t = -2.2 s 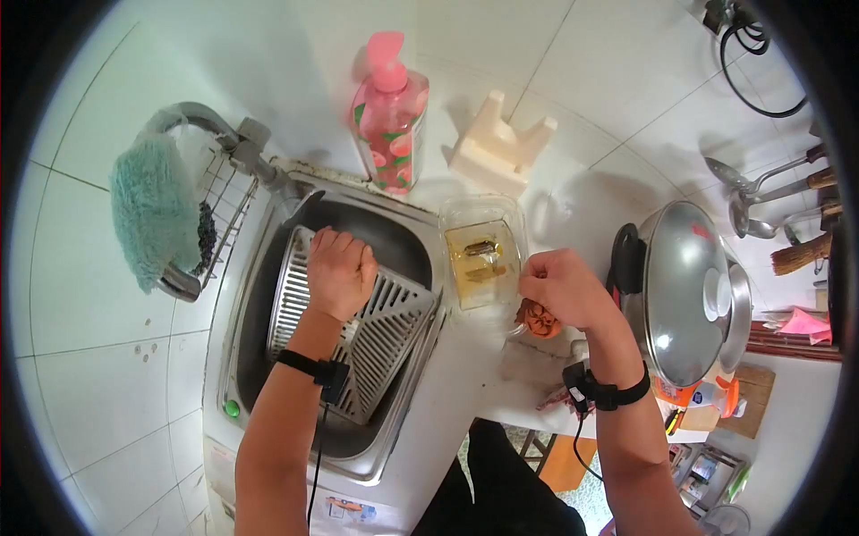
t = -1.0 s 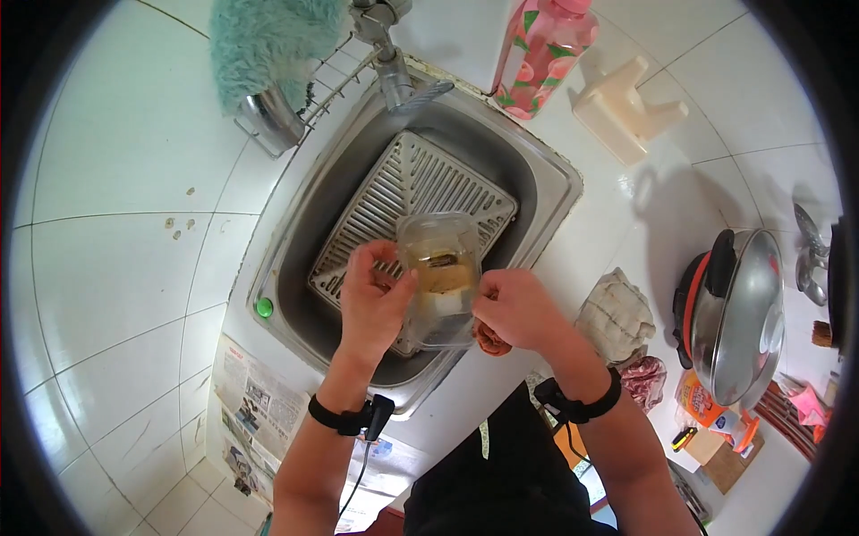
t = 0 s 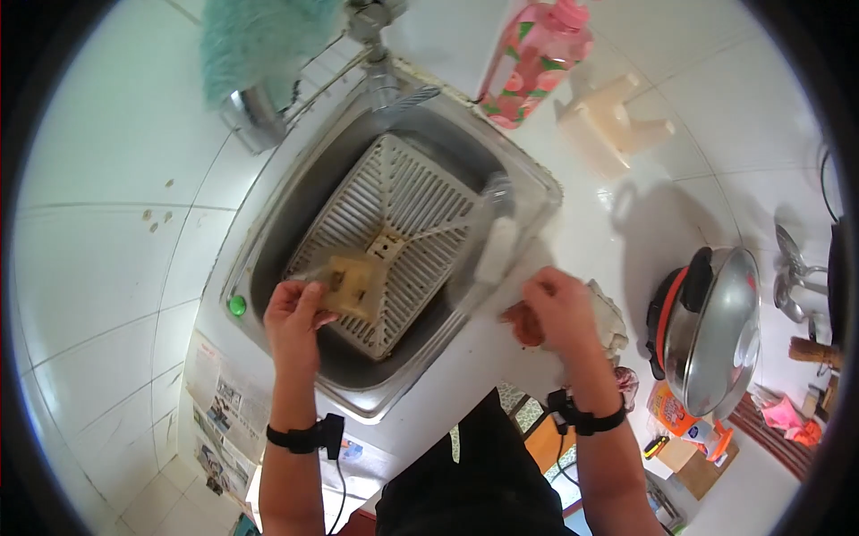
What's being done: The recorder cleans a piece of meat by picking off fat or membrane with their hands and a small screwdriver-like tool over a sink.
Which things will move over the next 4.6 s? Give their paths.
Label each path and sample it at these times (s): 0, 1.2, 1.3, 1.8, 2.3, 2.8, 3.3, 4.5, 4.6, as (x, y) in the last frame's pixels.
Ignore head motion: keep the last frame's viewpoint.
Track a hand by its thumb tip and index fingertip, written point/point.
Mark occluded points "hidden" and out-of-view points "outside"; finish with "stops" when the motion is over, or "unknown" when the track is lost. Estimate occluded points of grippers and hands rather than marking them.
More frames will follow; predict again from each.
clear plastic tray: (489, 244) (553, 233) stops
greasy yellowish plastic cup: (346, 284) (379, 287) (371, 296) (371, 319) (363, 328) (392, 292) (391, 295) (309, 358) (288, 342)
orange rag: (525, 323) (424, 306) (420, 308) (408, 337) (388, 368) (341, 375) (336, 394) (333, 393) (342, 421)
left hand: (310, 284)/(310, 287) (384, 329)/(372, 265) (378, 339)/(368, 274) (327, 302)/(387, 278) (323, 319)/(376, 300) (329, 326)/(364, 299) (318, 324)/(390, 292) (256, 328)/(336, 280) (222, 335)/(302, 275)
right hand: (528, 286)/(527, 296) (419, 288)/(419, 270) (412, 299)/(412, 279) (405, 350)/(395, 321) (395, 369)/(380, 355) (355, 374)/(353, 378) (360, 380)/(359, 389) (324, 395)/(320, 377) (347, 408)/(345, 393)

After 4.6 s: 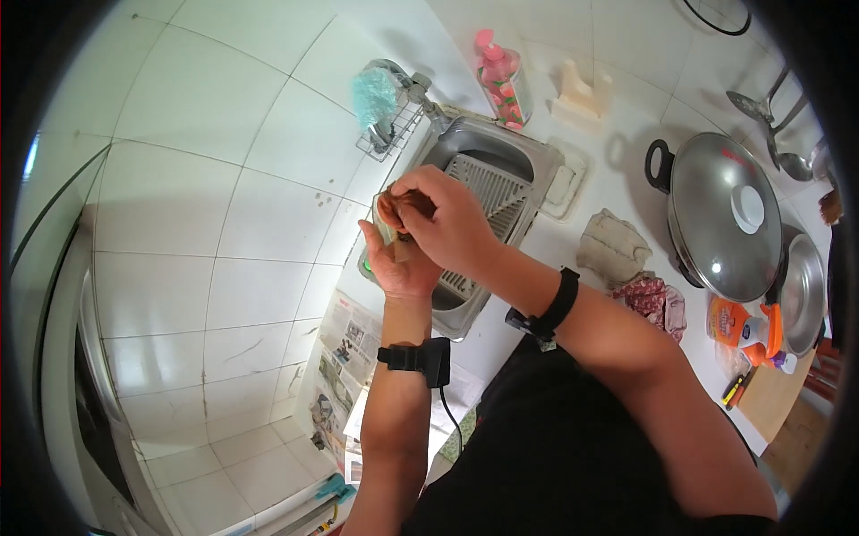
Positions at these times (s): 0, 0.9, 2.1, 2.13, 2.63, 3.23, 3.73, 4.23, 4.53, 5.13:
greasy yellowish plastic cup: (392, 225) (400, 205) (399, 230) (400, 230) (404, 236) (448, 256) (459, 259) (449, 272) (449, 268) (447, 258)
orange rag: (401, 209) (406, 210) (404, 223) (404, 223) (418, 217) (472, 249) (489, 254) (478, 259) (478, 261) (469, 259)
left hand: (361, 221)/(398, 191) (372, 213)/(406, 193) (378, 230)/(407, 210) (378, 231)/(405, 210) (368, 235)/(407, 201) (419, 255)/(447, 235) (434, 262)/(459, 241) (424, 281)/(447, 252) (428, 276)/(444, 250) (435, 267)/(449, 245)
right hand: (404, 204)/(401, 190) (408, 251)/(415, 245) (408, 225)/(401, 214) (407, 225)/(400, 214) (425, 207)/(414, 199) (472, 247)/(467, 240) (483, 259)/(482, 245) (480, 256)/(478, 246) (478, 264)/(471, 252) (474, 261)/(460, 255)

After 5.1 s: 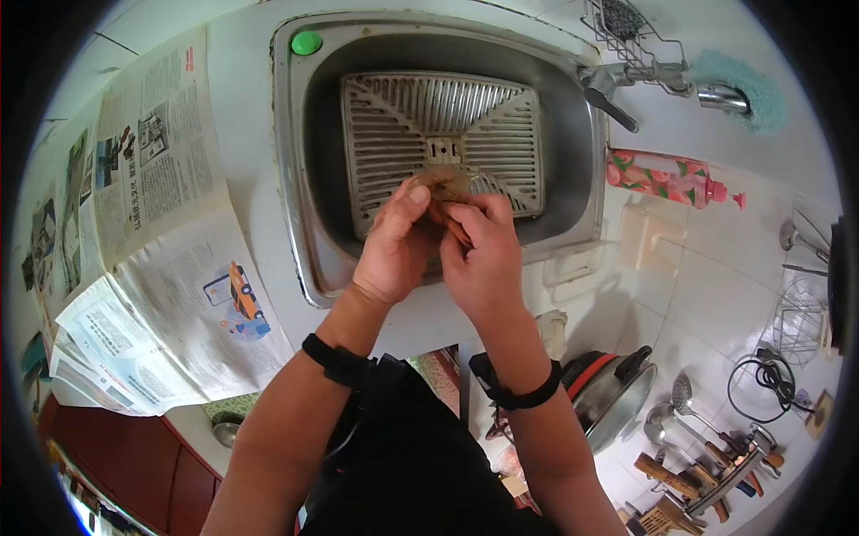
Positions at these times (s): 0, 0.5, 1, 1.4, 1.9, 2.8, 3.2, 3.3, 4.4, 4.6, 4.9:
greasy yellowish plastic cup: (438, 190) (425, 201) (425, 194) (426, 194) (440, 207) (466, 214) (466, 212) (465, 209) (468, 214) (470, 215) (475, 210)
orange rag: (452, 222) (449, 236) (454, 224) (460, 209) (469, 223) (498, 198) (498, 194) (497, 193) (505, 199) (514, 206) (528, 212)
left hand: (414, 183)/(452, 172) (392, 186)/(445, 175) (401, 180)/(448, 171) (399, 180)/(445, 173) (409, 188)/(457, 179) (444, 203)/(458, 193) (448, 207)/(457, 200) stops
right hand: (453, 228)/(451, 205) (439, 244)/(454, 231) (449, 223)/(462, 218) (458, 212)/(472, 206) (461, 224)/(467, 225) (486, 199)/(494, 196) (485, 201)/(495, 196) (485, 198)/(492, 195) (500, 194)/(495, 182) (513, 198)/(505, 179) (532, 197)/(526, 178)

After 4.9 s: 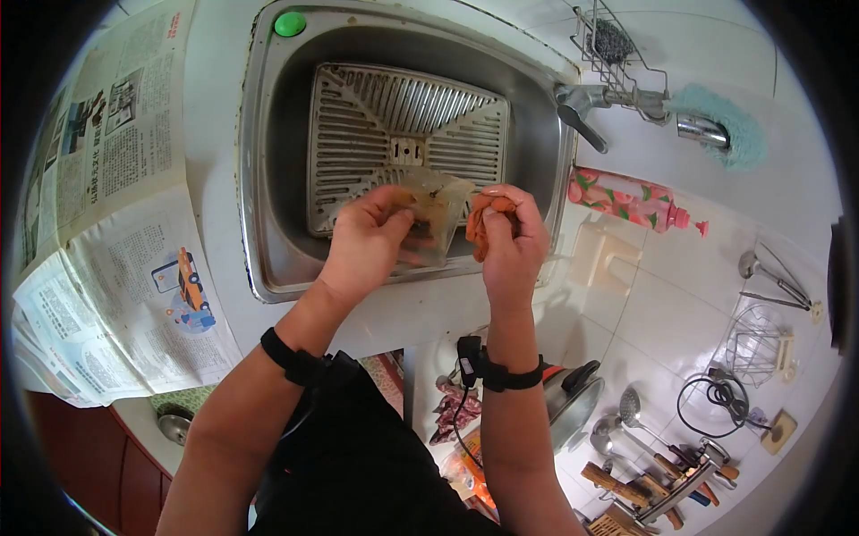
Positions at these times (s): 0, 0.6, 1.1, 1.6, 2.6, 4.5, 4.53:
clear plastic tray: (549, 272) (549, 272) (549, 272) (549, 272) (549, 272) (529, 281) (528, 281)
greasy yellowish plastic cup: (432, 216) (418, 214) (424, 199) (426, 206) (419, 203) (409, 214) (410, 215)
orange rag: (486, 222) (473, 244) (427, 221) (448, 228) (442, 209) (509, 326) (507, 327)
left hand: (408, 212)/(421, 200) (394, 219)/(415, 195) (404, 239)/(415, 195) (405, 232)/(414, 194) (409, 235)/(411, 203) (386, 228)/(409, 196) (386, 228)/(409, 196)
right hand: (491, 207)/(488, 188) (459, 224)/(465, 235) (410, 218)/(422, 220) (447, 205)/(451, 203) (421, 200)/(432, 202) (527, 304)/(516, 309) (525, 306)/(515, 312)

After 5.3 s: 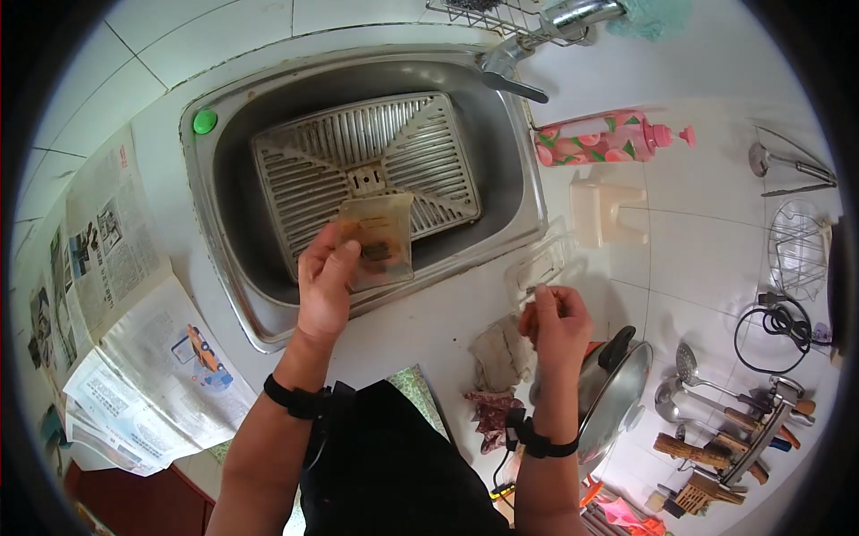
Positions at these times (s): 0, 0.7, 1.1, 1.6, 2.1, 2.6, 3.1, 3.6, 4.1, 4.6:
greasy yellowish plastic cup: (376, 240) (364, 244) (352, 240) (361, 250) (352, 256) (365, 271) (366, 274) (364, 266) (363, 268) (359, 257)
orange rag: (530, 322) (397, 249) (377, 250) (368, 253) (379, 270) (366, 226) (367, 238) (359, 240) (367, 239) (376, 237)
left hand: (352, 241)/(370, 216) (328, 208)/(383, 201) (317, 217)/(369, 202) (341, 212)/(392, 211) (313, 213)/(378, 207) (335, 213)/(388, 223) (339, 214)/(393, 239) (333, 205)/(389, 223) (337, 204)/(395, 226) (310, 203)/(389, 209)
right hand: (535, 290)/(537, 298) (393, 256)/(404, 235) (378, 262)/(383, 249) (377, 271)/(375, 263) (392, 258)/(391, 246) (379, 245)/(365, 236) (383, 243)/(383, 240) (373, 225)/(376, 231) (375, 231)/(375, 226) (392, 222)/(386, 212)

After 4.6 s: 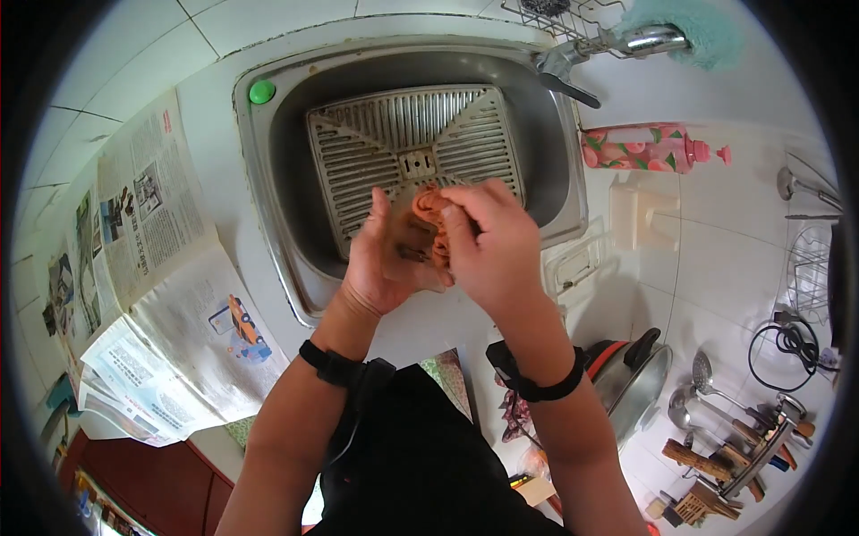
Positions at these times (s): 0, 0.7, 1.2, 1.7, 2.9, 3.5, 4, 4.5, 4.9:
greasy yellowish plastic cup: (412, 239) (406, 251) (409, 246) (404, 257) (426, 248) (423, 253) (428, 253) (428, 254) (422, 248)
orange rag: (435, 221) (406, 231) (404, 232) (401, 235) (491, 214) (448, 235) (454, 236) (447, 211) (446, 236)
left hand: (368, 183)/(443, 195) (398, 191)/(436, 207) (393, 196)/(433, 207) (397, 196)/(439, 210) (399, 208)/(462, 222) (400, 219)/(452, 231) (404, 220)/(456, 217) (410, 214)/(464, 222) (399, 219)/(446, 200)
right hand: (452, 208)/(446, 198) (417, 241)/(414, 231) (425, 226)/(419, 211) (413, 226)/(404, 229) (513, 198)/(515, 190) (467, 231)/(452, 228) (462, 228)/(463, 227) (461, 217)/(460, 214) (450, 251)/(451, 241)

